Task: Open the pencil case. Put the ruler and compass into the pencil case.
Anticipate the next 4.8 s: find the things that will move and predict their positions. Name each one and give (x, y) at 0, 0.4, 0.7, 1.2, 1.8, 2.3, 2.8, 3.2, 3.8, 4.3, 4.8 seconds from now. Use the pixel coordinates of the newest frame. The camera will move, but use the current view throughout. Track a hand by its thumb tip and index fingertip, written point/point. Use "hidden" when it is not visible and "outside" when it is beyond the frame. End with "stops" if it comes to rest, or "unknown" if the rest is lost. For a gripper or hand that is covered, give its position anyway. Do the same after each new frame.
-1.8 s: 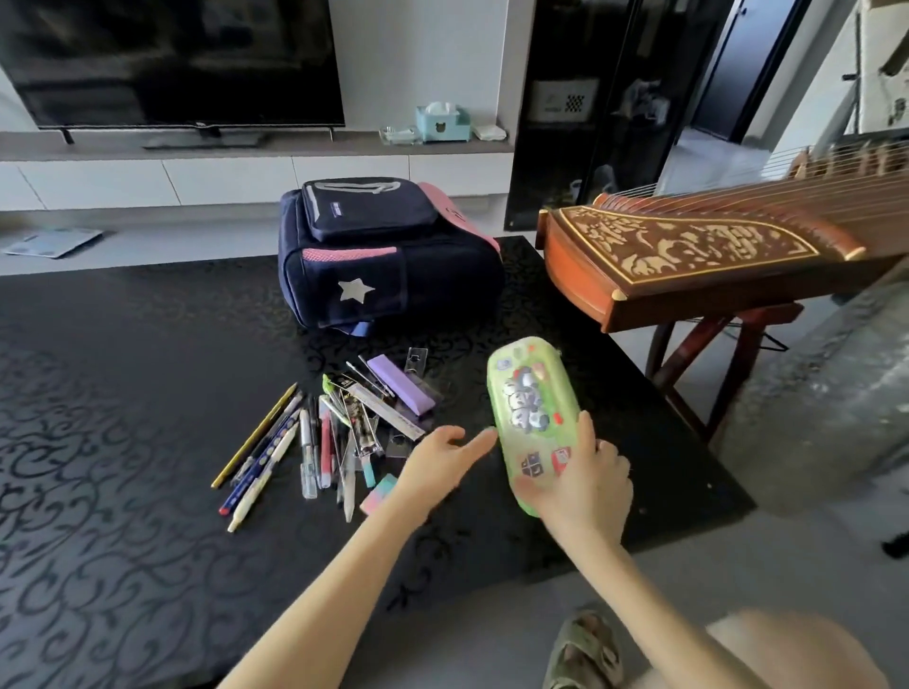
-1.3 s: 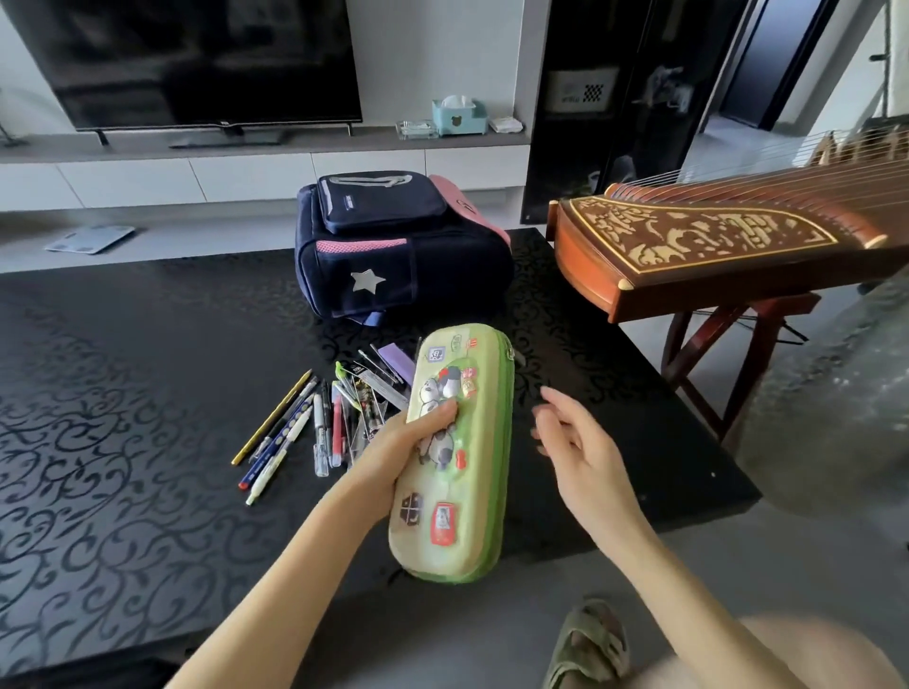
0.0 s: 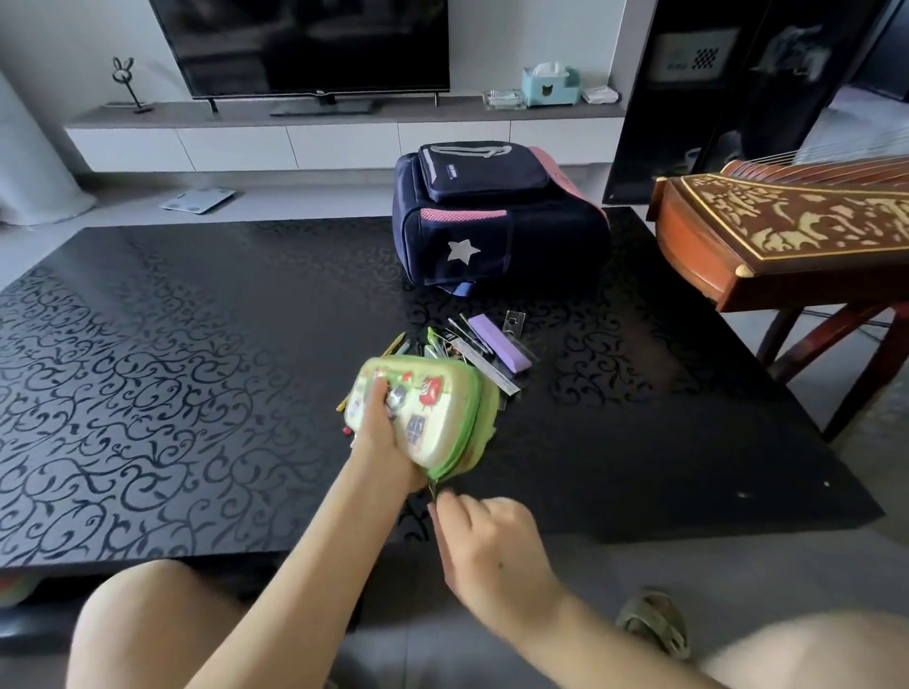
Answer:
green pencil case: (423, 412) (423, 441) (422, 479) (352, 490) (342, 495) (256, 472) (264, 450) (293, 430) (351, 419) (350, 408) (350, 408)
clear straight ruler: (511, 332) (511, 332) (511, 332) (511, 332) (511, 332) (511, 332) (511, 332) (518, 340) (527, 352) (538, 359) (504, 357)
black patterned ruler: (461, 375) (461, 375) (461, 375) (461, 375) (461, 375) (461, 375) (483, 372) (500, 369) (524, 365) (540, 356) (539, 362)
yellow pencil: (372, 369) (372, 369) (372, 369) (372, 369) (372, 369) (372, 369) (380, 367) (449, 376) (448, 367) stops
blue pen with red end: (371, 395) (371, 395) (371, 395) (371, 395) (371, 395) (371, 395) (421, 400) (461, 404) (451, 389) stops
white pen: (380, 401) (380, 401) (380, 401) (380, 401) (380, 401) (380, 401) (436, 416) (478, 427) (493, 428) stops
left hand: (398, 368)/(442, 385) (456, 424)/(444, 408) (421, 529)/(428, 418) (329, 525)/(370, 450) (307, 518)/(345, 448) (199, 387)/(206, 409) (179, 379)/(190, 397) (242, 347)/(245, 366) (327, 359)/(315, 342) (480, 371)/(473, 386) (522, 356)/(522, 373)
right hand: (443, 521)/(451, 538) (495, 422)/(487, 421) (452, 457)/(450, 466) (482, 467)/(487, 463) (427, 522)/(437, 421) (353, 459)/(370, 436) (389, 397)/(355, 389) (490, 387)/(469, 404) (543, 387)/(577, 372) (552, 391)/(558, 398) (547, 385)/(543, 404)

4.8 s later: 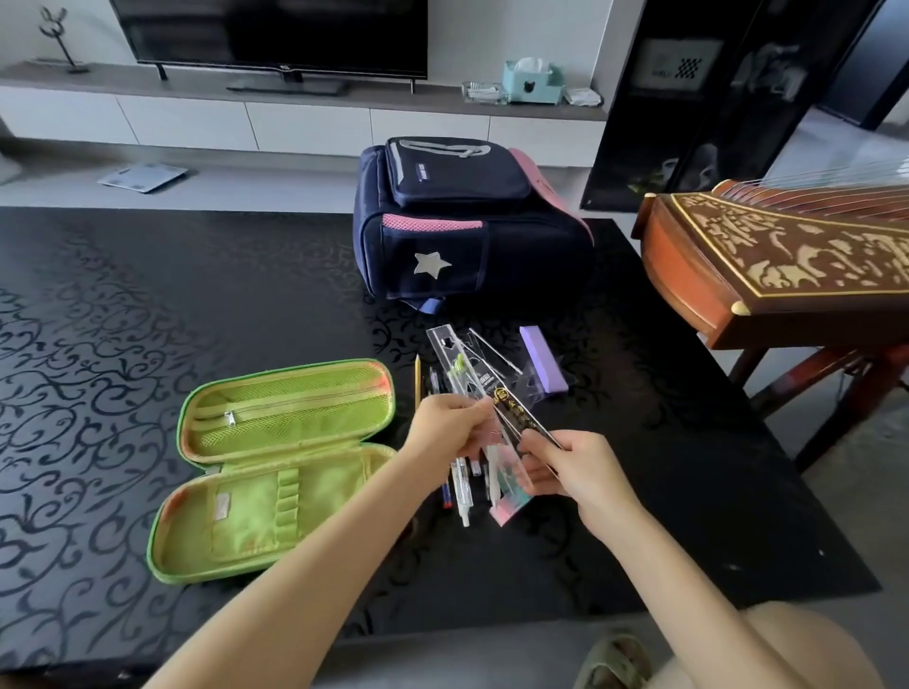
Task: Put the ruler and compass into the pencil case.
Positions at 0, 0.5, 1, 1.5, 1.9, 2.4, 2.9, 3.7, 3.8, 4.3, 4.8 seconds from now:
green pencil case: (281, 466) (281, 466) (292, 459) (289, 461) (281, 470) (303, 470) (293, 466) (289, 468) (290, 469) (286, 472) (294, 473)
clear straight ruler: (473, 395) (148, 381) (189, 423) (187, 429) (227, 406) (284, 418) (248, 421) (179, 469) (178, 452) (309, 517) (291, 530)
black patterned ruler: (514, 409) (304, 378) (220, 383) (275, 379) (344, 352) (313, 359) (300, 399) (269, 439) (269, 439) hidden hidden
clear set square: (527, 386) (527, 386) (527, 386) (527, 386) (527, 386) (527, 386) (527, 386) (527, 386) (527, 386) (527, 386) (539, 412)
left hand: (494, 400)/(493, 421) (174, 422)/(168, 445) (193, 419)/(173, 433) (187, 428)/(174, 438) (208, 399)/(199, 415) (264, 415)/(268, 406) (244, 429)/(252, 427) (158, 459)/(162, 430) (158, 479)/(180, 444) (299, 540)/(305, 522) (283, 481)/(289, 460)
right hand: (521, 434)/(516, 455) (314, 416)/(333, 427) (245, 410)/(252, 422) (317, 395)/(324, 405) (364, 367)/(381, 370) (350, 365)/(348, 368) (320, 388)/(316, 392) (363, 550)/(357, 488) (364, 526)/(372, 495) (342, 411)/(356, 435) (448, 384)/(441, 385)

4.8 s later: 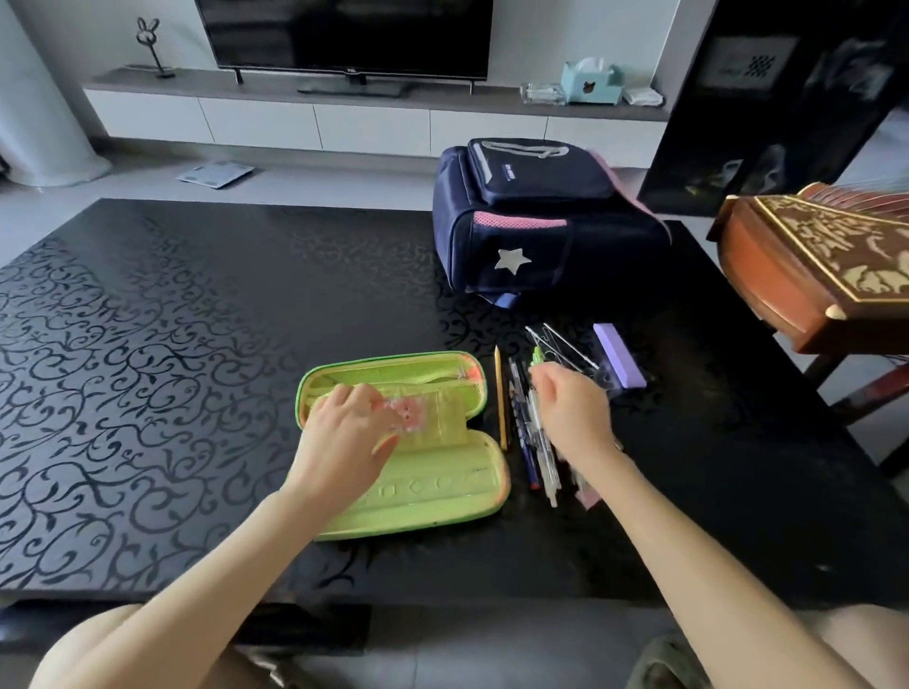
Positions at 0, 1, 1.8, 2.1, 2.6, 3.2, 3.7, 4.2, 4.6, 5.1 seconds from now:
clear set square: (615, 408) (655, 467) (682, 556) (696, 564) (266, 435) (356, 489) (350, 494) (365, 503) (379, 487) (379, 487)
clear protractor: hidden (692, 476) (836, 518) (770, 496) (487, 482) (386, 506) (391, 506) (392, 501) (401, 490) (401, 490)
left hand: (390, 451)/(395, 433) (629, 564)/(623, 509) (638, 611)/(669, 610) (683, 557)/(690, 561) (281, 440)/(276, 435) (366, 459)/(362, 449) (306, 449)/(311, 429) (387, 512)/(376, 490) (339, 464)/(344, 454) (388, 439)/(381, 419)
right hand: (539, 372)/(530, 374) (670, 524)/(662, 467) (839, 513)/(820, 490) (784, 489)/(772, 474) (457, 471)/(456, 463) (383, 469)/(384, 453) (408, 471)/(408, 471) (401, 488)/(391, 486) (487, 461)/(457, 453) (577, 464)/(568, 459)

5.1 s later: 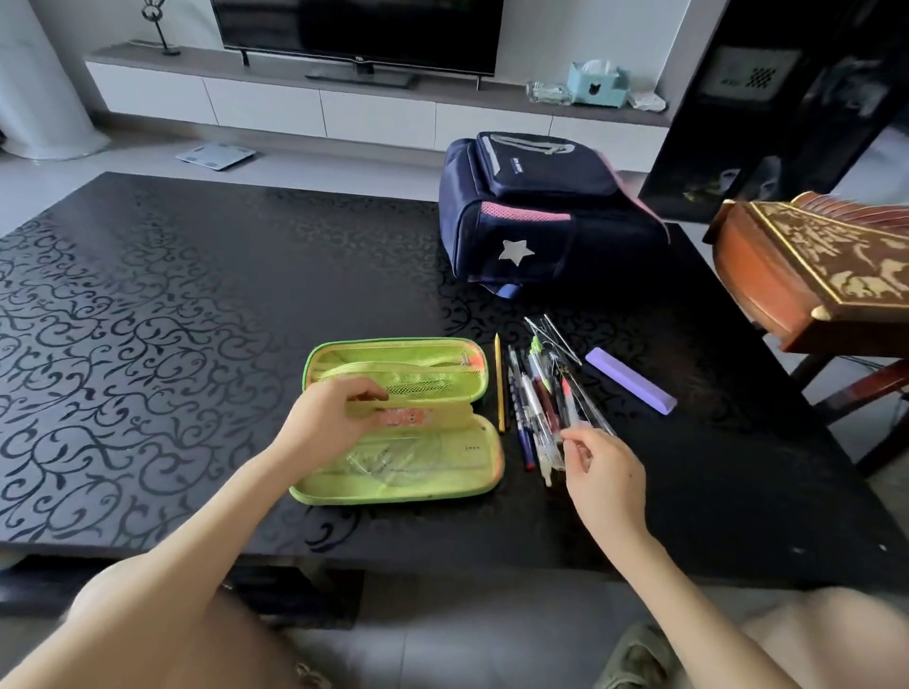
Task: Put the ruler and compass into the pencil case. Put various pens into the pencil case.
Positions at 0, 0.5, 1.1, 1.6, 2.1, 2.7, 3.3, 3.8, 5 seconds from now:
silver-grey flat ruler: (584, 394) (580, 383) (439, 346) hidden hidden hidden hidden hidden hidden
compass with green top: (538, 362) (538, 362) hidden hidden (541, 363) (472, 320) (401, 384) (400, 385) (397, 372)
left hand: (393, 414)/(386, 395) (387, 395)/(381, 381) (385, 438)/(386, 426) (361, 380)/(361, 377) (375, 389)/(377, 382) (373, 378)/(369, 394) (351, 363)/(359, 370) (346, 361)/(353, 371) (370, 374)/(370, 360)
right hand: (572, 446)/(563, 441) (614, 402)/(612, 415) (459, 350)/(460, 357) (388, 367)/(381, 373) (547, 368)/(559, 381) (490, 330)/(494, 344) (463, 415)/(445, 413) (442, 377)/(425, 384) (561, 344)/(569, 346)

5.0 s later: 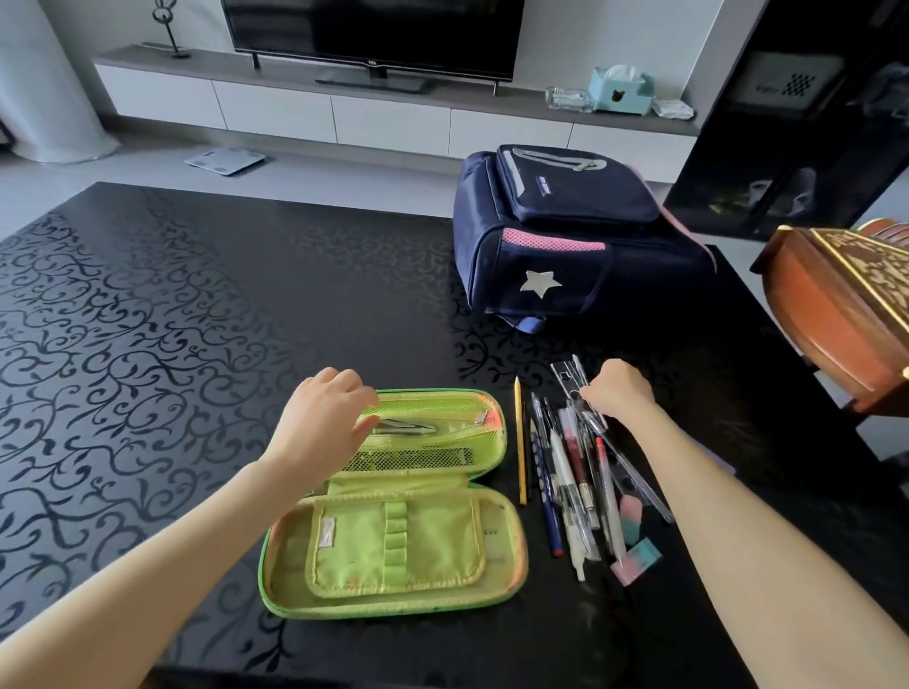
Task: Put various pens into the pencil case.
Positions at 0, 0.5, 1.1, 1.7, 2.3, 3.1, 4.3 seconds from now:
green pencil case: (393, 497) (398, 497) (397, 497) (395, 501) (399, 500) (391, 523) (396, 529)
bunch of thin pen refills: (584, 384) (382, 380) (392, 381) hidden hidden hidden hidden
flat purple box: (676, 442) (676, 442) (676, 442) (676, 442) (575, 388) hidden hidden
clear stencil ruler: (614, 442) (614, 442) (614, 442) (614, 442) (614, 442) (614, 442) (583, 429)
left hand: (369, 429)/(369, 412) (376, 430)/(363, 430) (359, 428)/(348, 426) (333, 433)/(337, 429) (360, 429)/(362, 433) (360, 439)/(365, 441) (381, 480)/(396, 478)
right hand: (589, 389)/(599, 394) (396, 393)/(397, 386) (392, 386)/(396, 381) (460, 414)/(417, 393) (592, 413)/(599, 385) (416, 436)/(366, 432) (584, 442)/(600, 438)

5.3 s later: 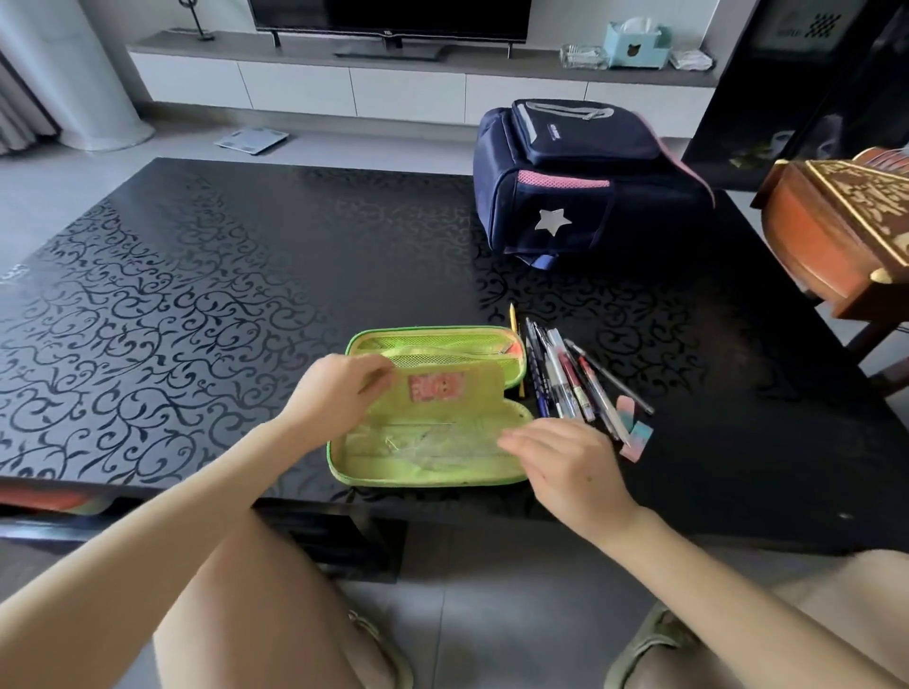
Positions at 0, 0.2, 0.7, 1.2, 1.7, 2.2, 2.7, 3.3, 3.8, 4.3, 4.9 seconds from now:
clear stencil ruler: (462, 443) (418, 443) (446, 444) (446, 444) hidden hidden hidden hidden hidden hidden hidden
thin dark pen refill: (589, 378) (589, 378) (586, 363) (582, 382) (473, 345) hidden hidden hidden hidden hidden hidden
left hand: (392, 371)/(390, 371) (401, 365)/(401, 362) (401, 380)/(401, 377) (403, 410)/(403, 400) (415, 353)/(406, 341) (413, 345)/(406, 350) (414, 346)/(406, 357) (509, 340)/(483, 342) (486, 347)/(488, 343) (470, 341)/(477, 341) (362, 343)/(346, 313)
right hand: (525, 438)/(504, 440) (471, 446)/(456, 450) (602, 398)/(602, 383) (594, 403)/(607, 413) (508, 345)/(506, 348) (443, 341)/(435, 346) (498, 332)/(481, 328) (517, 369)/(514, 368) (521, 381)/(512, 377) (524, 376)/(511, 375) (596, 355)/(595, 374)

